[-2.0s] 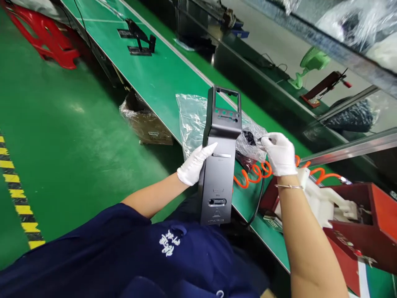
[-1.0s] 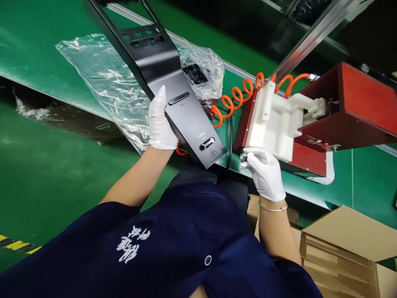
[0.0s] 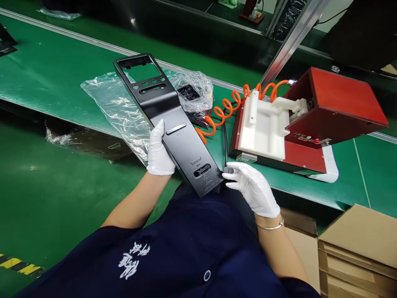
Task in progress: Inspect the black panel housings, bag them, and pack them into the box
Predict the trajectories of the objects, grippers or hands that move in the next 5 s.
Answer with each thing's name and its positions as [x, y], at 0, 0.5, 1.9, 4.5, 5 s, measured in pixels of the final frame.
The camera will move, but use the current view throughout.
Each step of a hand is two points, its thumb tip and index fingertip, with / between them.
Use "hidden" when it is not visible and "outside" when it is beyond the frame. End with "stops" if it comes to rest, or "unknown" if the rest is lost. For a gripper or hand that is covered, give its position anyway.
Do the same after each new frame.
black panel housing: [171, 123] [173, 125] [173, 120] [117, 108] [194, 145]
small black slider button: [228, 171] hidden [220, 173] [203, 159] [293, 165]
left hand: [161, 121]/[171, 119] [163, 122]/[172, 120] [168, 125]/[173, 124] [100, 109]/[124, 89] unknown
right hand: [238, 168]/[228, 165] [216, 261]/[203, 257] [213, 171]/[217, 167] [213, 174]/[230, 150] [332, 157]/[328, 132]

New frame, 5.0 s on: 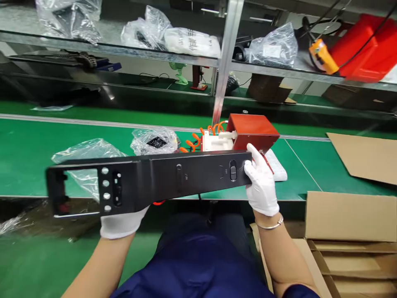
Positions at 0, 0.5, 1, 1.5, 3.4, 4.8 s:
black panel housing: [158, 180] [177, 213] [180, 190] [234, 190] [225, 168] hidden
small black slider button: [233, 173] [232, 167] [217, 134] [224, 137] hidden hidden
right hand: [245, 161]/[245, 146] [235, 151]/[225, 138] [246, 144]/[252, 128] [247, 211]/[243, 176] unknown

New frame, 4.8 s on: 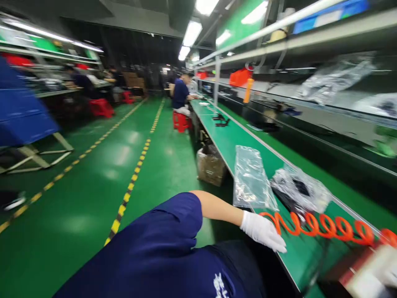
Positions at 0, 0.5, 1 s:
left hand: [271, 249]/[280, 257] [272, 238]/[282, 252] [245, 260]/[255, 260]

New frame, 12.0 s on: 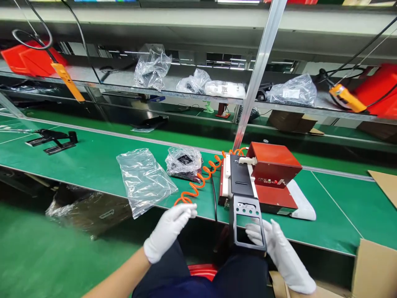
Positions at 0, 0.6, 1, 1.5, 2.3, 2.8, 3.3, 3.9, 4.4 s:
black panel housing: [243, 195] [249, 224] [241, 235] [226, 259] [151, 187] [156, 187] [147, 187] [147, 187] [159, 190]
left hand: [193, 213]/[198, 211] [209, 234]/[215, 231] [209, 233]/[214, 223] [176, 242]/[191, 213] [137, 198]/[138, 189] [146, 198]/[144, 184] [143, 195]/[138, 187] [142, 198]/[134, 183] [153, 204]/[148, 189]
right hand: [272, 216]/[255, 217] [263, 268]/[254, 252] unknown

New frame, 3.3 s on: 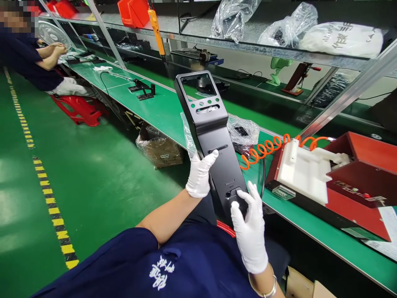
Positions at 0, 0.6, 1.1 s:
black panel housing: [214, 145] [214, 145] [222, 151]
left hand: [218, 150]/[210, 142] [219, 152]/[208, 137] [228, 160]/[219, 146]
right hand: [235, 203]/[237, 193] [232, 204]/[237, 194] [236, 200]/[244, 183]

